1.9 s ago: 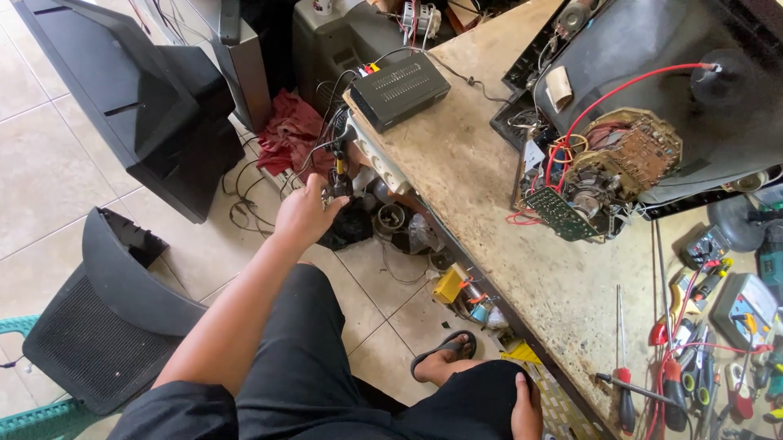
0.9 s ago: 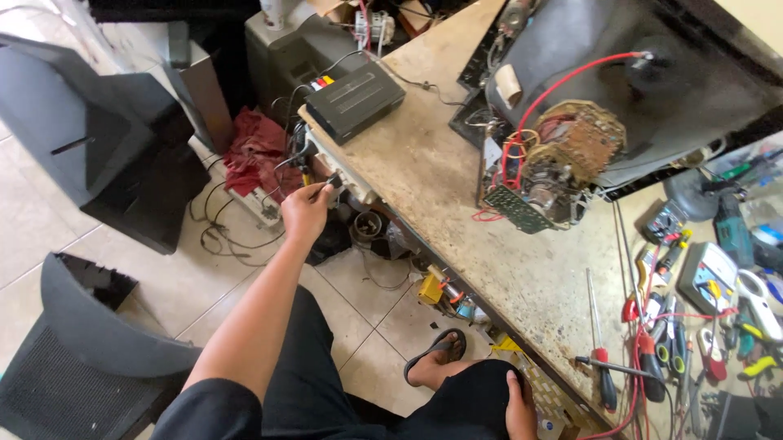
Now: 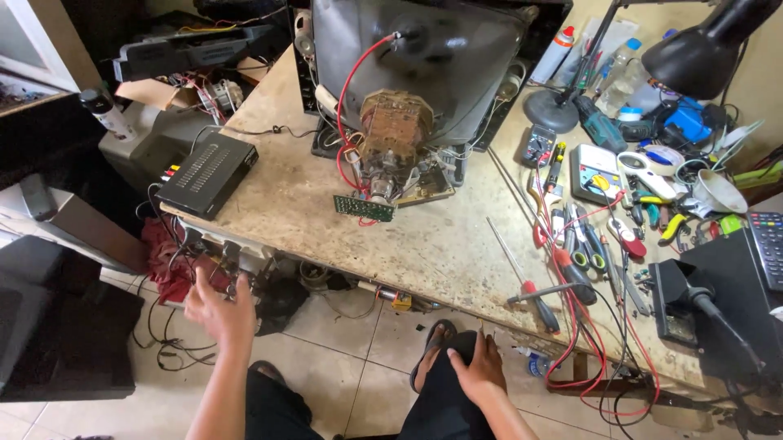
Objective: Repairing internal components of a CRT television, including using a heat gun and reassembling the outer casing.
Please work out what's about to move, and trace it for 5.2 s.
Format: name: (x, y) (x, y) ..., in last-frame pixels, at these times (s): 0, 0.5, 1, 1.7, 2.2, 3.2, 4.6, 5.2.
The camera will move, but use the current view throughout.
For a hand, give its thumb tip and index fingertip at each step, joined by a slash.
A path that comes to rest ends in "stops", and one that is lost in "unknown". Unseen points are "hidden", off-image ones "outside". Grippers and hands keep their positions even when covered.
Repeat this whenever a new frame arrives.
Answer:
left hand: (243, 278)/(203, 271) (270, 365)/(256, 366) (256, 368)/(245, 370) (256, 359)/(247, 364) (252, 355)/(244, 364) stops
right hand: (452, 345)/(481, 332) (449, 335)/(480, 326) (441, 333)/(470, 324) (442, 334)/(471, 324) (442, 335)/(469, 323) (442, 336)/(468, 321) (514, 260)/(511, 235) (530, 257)/(543, 231)

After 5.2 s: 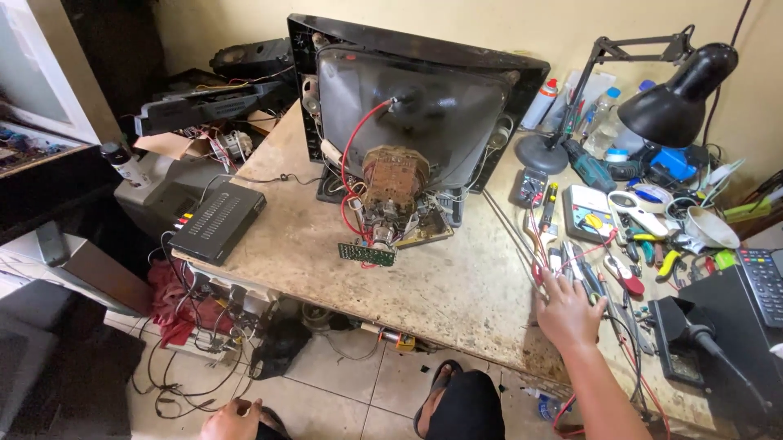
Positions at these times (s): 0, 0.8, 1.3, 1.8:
left hand: (260, 400)/(249, 415) (247, 409)/(244, 421) (256, 398)/(253, 415) (265, 387)/(266, 398)
right hand: (534, 294)/(545, 268) (520, 302)/(529, 281) (510, 309)/(518, 301) (505, 308)/(517, 301)

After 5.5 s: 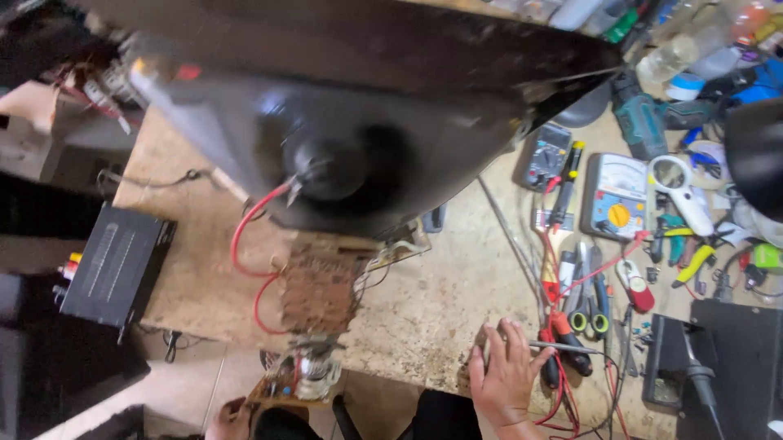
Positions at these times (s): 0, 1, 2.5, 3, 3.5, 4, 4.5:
left hand: (247, 397)/(245, 399) (184, 332)/(183, 321) outside outside outside unknown
right hand: (478, 352)/(486, 329) (479, 332)/(491, 311) unknown

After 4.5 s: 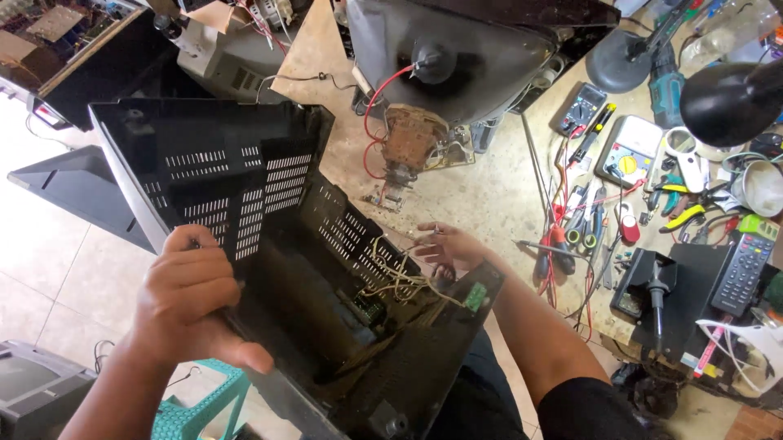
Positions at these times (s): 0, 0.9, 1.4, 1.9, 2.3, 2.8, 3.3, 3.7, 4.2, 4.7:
black plastic TV back cover: (288, 269) (422, 162) (455, 117) (458, 110) (446, 114) (437, 117) (427, 123) (408, 120) (384, 119) (348, 130)
cream wires with small green circuit board: (406, 281) (462, 195) (471, 172) (476, 168) (467, 171) (464, 173) (460, 170) (461, 161) (432, 219) (431, 211)
left hand: (272, 371)/(217, 316) (424, 256)/(365, 241) (446, 201)/(391, 189) (448, 195)/(394, 185) (444, 203)/(389, 192) (442, 207)/(388, 197) (442, 211)/(384, 203) stops
right hand: (426, 237)/(417, 230) (460, 198)/(458, 189) (459, 169)/(472, 164) (458, 167)/(472, 164) (464, 177)/(467, 149) (472, 173)/(469, 136) (471, 173)/(468, 136) (472, 171)/(478, 149) (439, 183)/(444, 187) (446, 154)/(441, 160)

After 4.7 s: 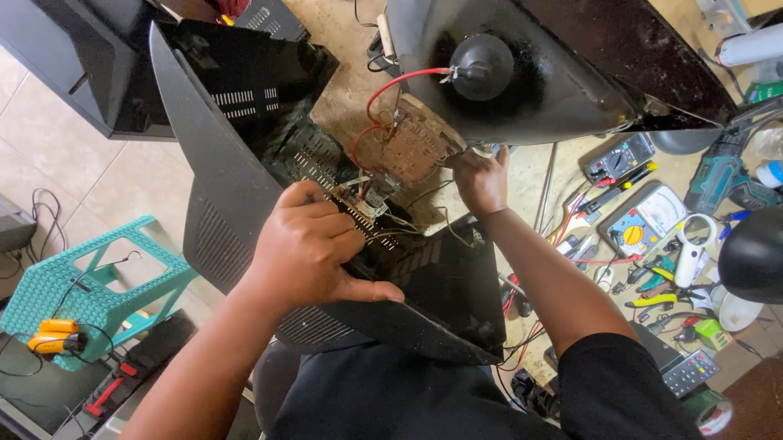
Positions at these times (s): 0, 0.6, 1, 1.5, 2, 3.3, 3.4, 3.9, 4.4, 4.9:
black plastic TV back cover: (312, 214) (297, 218) (294, 218) (301, 214) (310, 211) (305, 215) (307, 216) (302, 212) stops
cream wires with small green circuit board: (416, 210) (418, 215) (418, 216) (415, 213) (417, 212) (411, 230) (414, 227) (426, 219) (427, 211) (426, 208)
left hand: (407, 294)/(342, 256) (400, 300)/(327, 262) (399, 300)/(326, 261) (400, 300)/(324, 263) (402, 299)/(327, 260) (399, 303)/(323, 267) (400, 304)/(324, 269) (396, 306)/(322, 270) (397, 304)/(323, 267) (400, 302)/(323, 265)
right hand: (456, 158)/(448, 162) (461, 159)/(457, 157) (460, 159)/(456, 162) (462, 156)/(461, 170) (464, 166)/(463, 176) (427, 217)/(422, 218) (439, 215)/(435, 218) (444, 208)/(437, 205) (453, 193)/(462, 175) (454, 175)/(451, 170)

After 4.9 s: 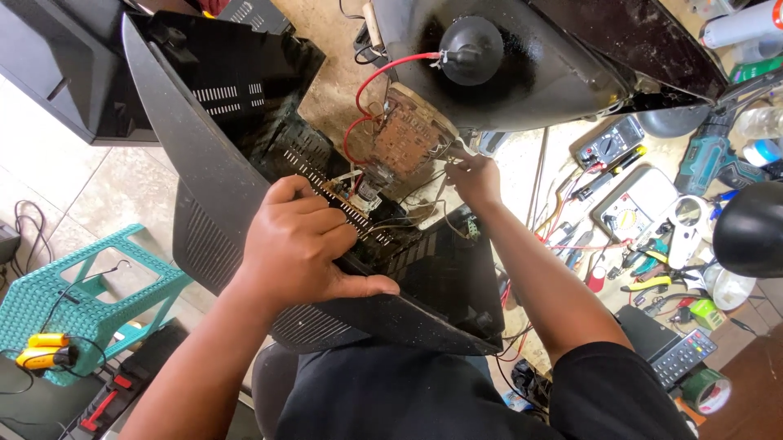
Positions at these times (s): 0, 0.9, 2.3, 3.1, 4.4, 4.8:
black plastic TV back cover: (300, 205) (281, 210) (247, 214) (227, 226) (229, 230) (236, 228)
left hand: (405, 293)/(324, 259) (392, 298)/(312, 265) (379, 302)/(308, 268) (356, 317)/(301, 275) (361, 315)/(302, 272) (367, 312)/(304, 273)
right hand: (449, 167)/(445, 163) (452, 165)/(444, 172) (446, 176)/(444, 180) (457, 172)/(459, 185) (447, 173)/(444, 188) (465, 155)/(460, 150)

